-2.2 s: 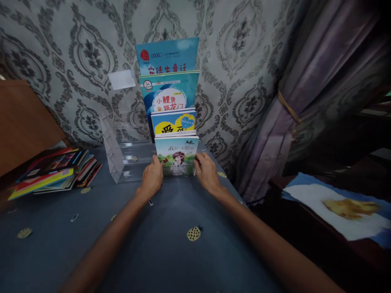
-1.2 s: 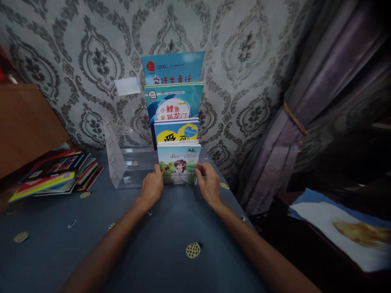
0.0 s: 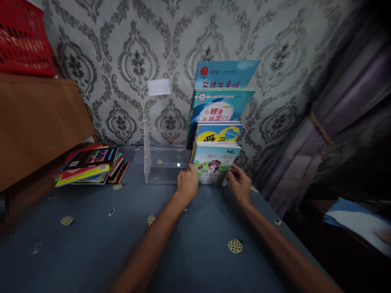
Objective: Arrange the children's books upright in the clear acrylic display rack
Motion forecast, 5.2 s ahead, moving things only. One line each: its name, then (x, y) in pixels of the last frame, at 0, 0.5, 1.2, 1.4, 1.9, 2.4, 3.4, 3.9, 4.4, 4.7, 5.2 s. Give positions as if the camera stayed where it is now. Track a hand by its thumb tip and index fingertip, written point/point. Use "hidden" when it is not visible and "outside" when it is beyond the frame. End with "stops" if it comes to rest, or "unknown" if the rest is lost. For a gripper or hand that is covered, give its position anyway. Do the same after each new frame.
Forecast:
left hand: (190, 174)/(191, 166) (189, 173)/(190, 168) (189, 173)/(190, 168) (189, 174)/(190, 168) (189, 174)/(190, 170) (188, 175)/(189, 167) (189, 175)/(189, 167) (189, 175)/(189, 168) (193, 174)/(188, 171) (189, 178)/(188, 174) (144, 179)/(148, 173)
right hand: (227, 170)/(227, 164) (227, 171)/(227, 165) (226, 171)/(226, 162) (226, 172)/(226, 162) (226, 173)/(225, 163) (226, 172)/(227, 163) (229, 171)/(226, 164) (229, 171)/(226, 164) (231, 171)/(228, 165) (233, 174)/(231, 169) (227, 188)/(229, 185)

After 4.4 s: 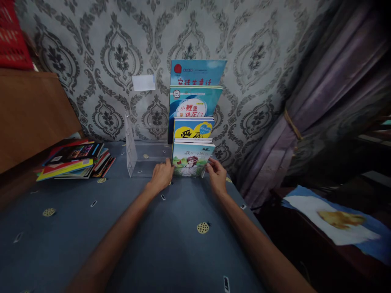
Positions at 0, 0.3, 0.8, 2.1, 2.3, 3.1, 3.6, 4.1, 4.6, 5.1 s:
blue Earth book with black back cover: (76, 152) (76, 152) (76, 152) (72, 160) (72, 160) (90, 190) (109, 199) (118, 206) (142, 215) (171, 218)
left hand: (173, 167)/(169, 164) (169, 171)/(169, 167) (127, 172)/(132, 166) (81, 173)/(78, 162) (83, 170)/(83, 160) (105, 209)/(104, 195) (99, 196)/(100, 191) (105, 199)/(101, 193) (129, 204)/(127, 195) (155, 208)/(149, 200)
right hand: (206, 164)/(206, 158) (208, 166)/(208, 162) (202, 179)/(206, 176) (199, 180)/(201, 177) (199, 180)/(201, 177) (198, 181)/(199, 179) (199, 181)/(199, 179) (199, 183)/(196, 181) (197, 185)/(194, 184) (197, 187)/(192, 184)

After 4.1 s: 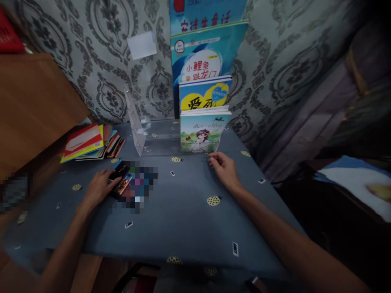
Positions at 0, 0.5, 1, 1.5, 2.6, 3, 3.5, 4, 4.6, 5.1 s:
blue Earth book with black back cover: (132, 182) (156, 189) (184, 192) (207, 202) (221, 201) (223, 202) (224, 200) (223, 200) (227, 199) (233, 203)
left hand: (119, 176)/(116, 172) (141, 180)/(139, 172) (165, 184)/(159, 177) (185, 184)/(187, 175) (186, 170)/(190, 170) (183, 180)/(192, 180) (185, 181)/(197, 179) (184, 181)/(195, 180) (198, 181)/(198, 176) (213, 174)/(212, 174)
right hand: (211, 158)/(207, 156) (209, 160)/(205, 159) (208, 162)/(203, 160) (208, 170)/(203, 170) (232, 169)/(226, 166) (195, 177)/(182, 169) (194, 180)/(183, 170) (221, 175)/(212, 167) (230, 170)/(220, 165) (236, 164)/(228, 155)

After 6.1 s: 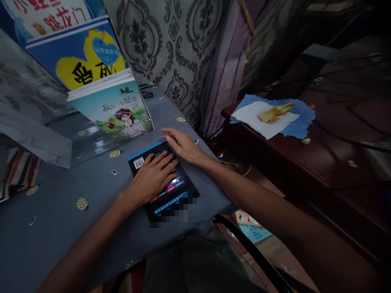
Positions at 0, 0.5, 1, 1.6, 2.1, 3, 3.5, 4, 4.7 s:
blue Earth book with black back cover: (162, 181) (162, 178) (162, 179) (159, 181) (161, 181) (157, 182) (152, 180) (128, 165) (154, 181)
left hand: (176, 174)/(179, 163) (187, 200)/(193, 188) (187, 211)/(197, 196) (147, 186)/(153, 173) (147, 187)/(153, 173) (134, 179)/(131, 162) (129, 177)/(131, 165) (97, 172)/(100, 152) (131, 198)/(141, 191)
right hand: (166, 137)/(159, 132) (165, 138)/(158, 132) (164, 140)/(158, 134) (150, 259)/(131, 246) (183, 225)/(162, 211) (175, 192)/(167, 180) (169, 182)/(165, 167) (146, 165)/(146, 159) (168, 164)/(161, 164)

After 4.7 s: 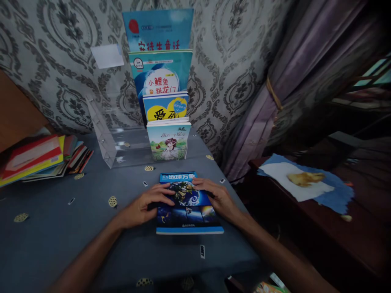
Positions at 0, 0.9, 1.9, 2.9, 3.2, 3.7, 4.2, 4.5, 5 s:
left hand: (165, 209)/(175, 206) (162, 197)/(168, 187) (163, 197)/(168, 188) (195, 192)/(201, 186) (200, 206)/(207, 199) (207, 240)/(220, 234) (174, 189)/(179, 182) (166, 184)/(171, 176) (168, 184)/(171, 176)
right hand: (199, 191)/(191, 190) (176, 196)/(165, 186) (194, 176)/(187, 171) (199, 168)/(190, 166) (199, 168)/(190, 168) (198, 169)/(189, 168) (190, 180)/(183, 174) (161, 219)/(157, 198) (173, 274)/(163, 240)

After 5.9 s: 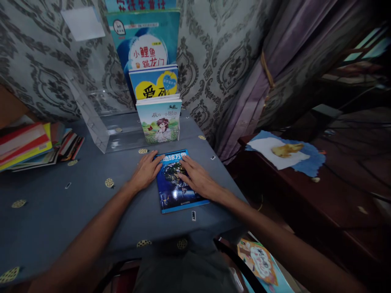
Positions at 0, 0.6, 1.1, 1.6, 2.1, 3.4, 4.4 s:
blue Earth book with black back cover: (181, 181) (182, 182) (176, 177) (176, 177) (182, 181) (171, 169) (167, 143)
left hand: (161, 163)/(164, 156) (160, 163)/(162, 156) (224, 236)/(258, 215) (210, 217)/(236, 195) (160, 163)/(160, 153) (153, 153)/(155, 151) (141, 142)/(149, 137)
right hand: (178, 174)/(177, 162) (175, 162)/(173, 153) (176, 162)/(173, 153) (176, 162)/(174, 153) (175, 162)/(173, 153) (178, 153)/(174, 153) (177, 145)/(176, 144)

